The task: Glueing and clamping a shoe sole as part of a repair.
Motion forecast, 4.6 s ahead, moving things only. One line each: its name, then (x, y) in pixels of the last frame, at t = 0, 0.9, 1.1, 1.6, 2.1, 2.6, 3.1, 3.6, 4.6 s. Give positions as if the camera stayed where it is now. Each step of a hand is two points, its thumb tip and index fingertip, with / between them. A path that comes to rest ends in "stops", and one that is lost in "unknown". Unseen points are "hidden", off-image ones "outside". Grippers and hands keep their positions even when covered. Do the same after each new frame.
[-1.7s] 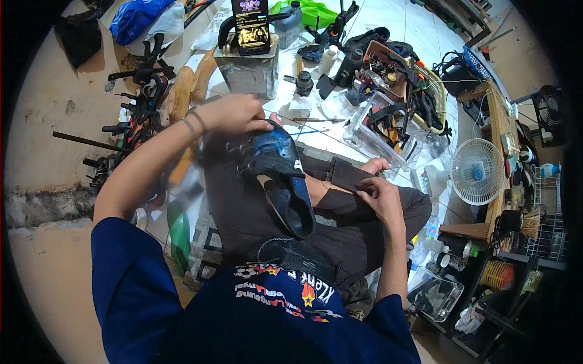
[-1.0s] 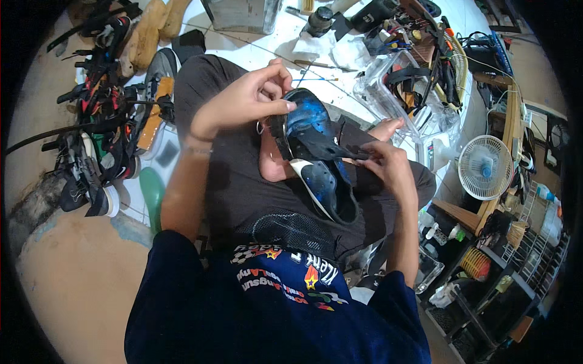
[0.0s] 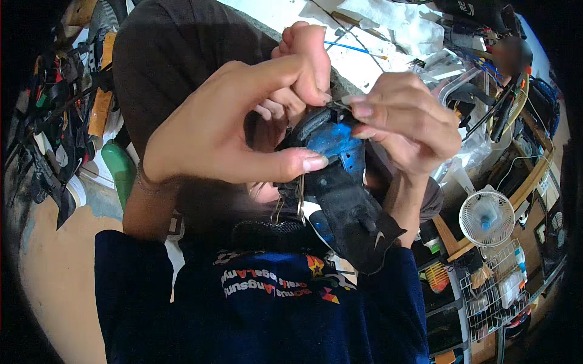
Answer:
blue and black soccer shoe: (339, 182) (346, 218) (345, 211) (357, 205) (358, 221) (314, 235) (304, 269) (317, 220) (299, 202)
black binder clip: (343, 112) (383, 171) (395, 153) (403, 147) (395, 168) (272, 188) (273, 261) (253, 229) hidden
left hand: (290, 165)/(311, 111) (336, 256)/(325, 148) (346, 220)/(349, 132) (348, 204)/(372, 130) (337, 220)/(357, 143) (286, 205)/(291, 146) (267, 254)/(307, 244) (277, 188)/(284, 168) (243, 180)/(233, 158)
right hand: (350, 133)/(359, 113) (371, 181)/(412, 164) (387, 161)/(417, 145) (407, 171)/(426, 158) (395, 192)/(413, 159) (343, 238)/(377, 211) (296, 243)/(311, 233) (323, 199)/(335, 169) (490, 22)/(493, 26)

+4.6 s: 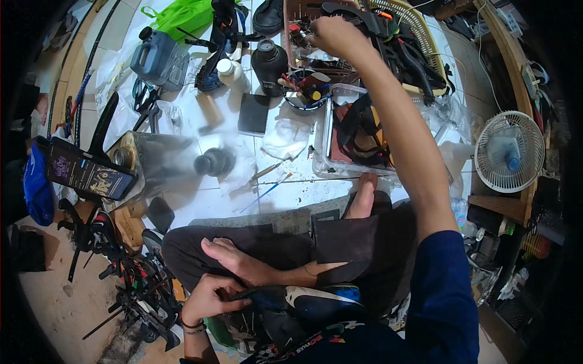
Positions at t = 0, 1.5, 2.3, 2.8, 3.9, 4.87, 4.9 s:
blue and black soccer shoe: (296, 303) (315, 323) (339, 324) (353, 324) (360, 316) (325, 323) (324, 324)
black binder clip: hidden (265, 330) (281, 344) (293, 352) (305, 354) (275, 337) (274, 337)
large metal binder clip: hidden (295, 309) (321, 300) (333, 300) (342, 305) (295, 293) (293, 297)
left hand: (248, 303)/(240, 294) (271, 337)/(265, 312) (285, 349)/(268, 327) (296, 357)/(276, 334) (303, 358)/(288, 331) (276, 335)/(265, 308) (278, 336)/(263, 310)
right hand: (310, 39)/(319, 33) (289, 346)/(274, 346) (304, 342)/(292, 320) (315, 352)/(306, 325) (321, 342)/(293, 312) (292, 319)/(280, 304) (291, 320)/(278, 306)

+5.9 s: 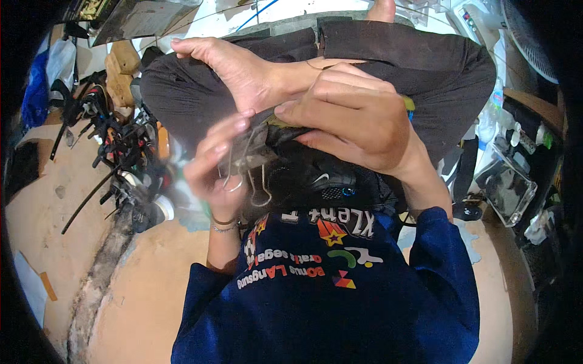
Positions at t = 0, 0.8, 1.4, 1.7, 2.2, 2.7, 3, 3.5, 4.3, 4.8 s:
blue and black soccer shoe: (314, 150) (331, 149) (310, 111) (307, 111) (320, 115) (320, 115) (320, 115) (320, 115) (323, 147) (324, 156)
large metal binder clip: (248, 155) (271, 174) (226, 99) (223, 102) (224, 88) (224, 88) (224, 88) (224, 88) (256, 165) (259, 178)
large dark binder clip: hidden hidden hidden hidden hidden hidden hidden hidden (344, 56) (341, 73)
left hand: (250, 169)/(220, 144) (252, 181)/(216, 163) (239, 105)/(230, 90) (196, 131)/(228, 99) (96, 81)/(138, 24) unknown
right hand: (304, 142)/(288, 115) (325, 145)/(321, 116) (384, 3)/(403, 9) unknown

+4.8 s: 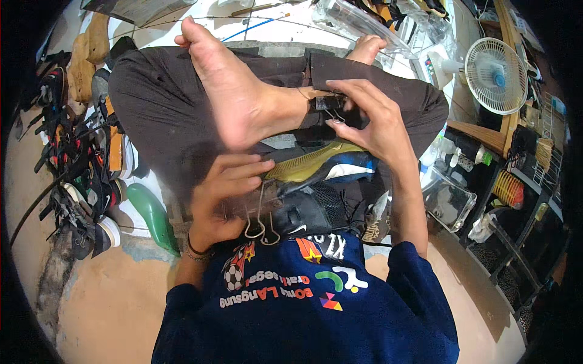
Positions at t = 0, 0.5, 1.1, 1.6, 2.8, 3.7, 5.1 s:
blue and black soccer shoe: (308, 180) (306, 178) (312, 177) (313, 176) (317, 186) (315, 180) (330, 179)
large metal binder clip: (258, 200) (268, 199) (287, 206) (291, 213) (270, 222) (274, 202) (264, 228)
large dark binder clip: (330, 105) (342, 179) (328, 184) (330, 189) (309, 202) (308, 186) (270, 221)
left hand: (250, 210)/(257, 182) (278, 221)/(266, 176) (268, 217)/(284, 187) (264, 226)/(289, 193) (261, 232)/(261, 205) (260, 223)/(257, 188) (219, 237)/(215, 218)
right hand: (333, 127)/(333, 82) (354, 228)/(371, 194) (344, 215)/(352, 185) (337, 225)/(350, 189) (344, 190)/(348, 155) (331, 181)/(333, 154) (356, 207)/(394, 135)

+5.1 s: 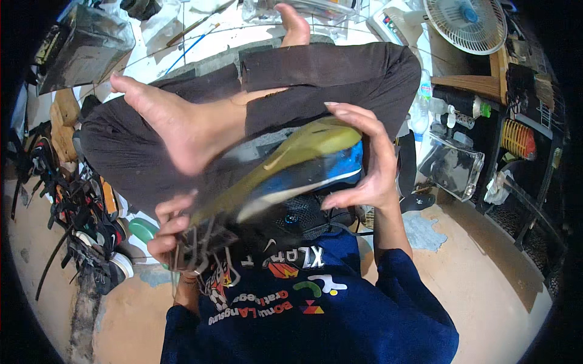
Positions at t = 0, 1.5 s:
blue and black soccer shoe: (278, 182) (204, 145)
left hand: (186, 257)/(174, 242) (180, 96)/(233, 79)
right hand: (317, 205)/(339, 114) outside

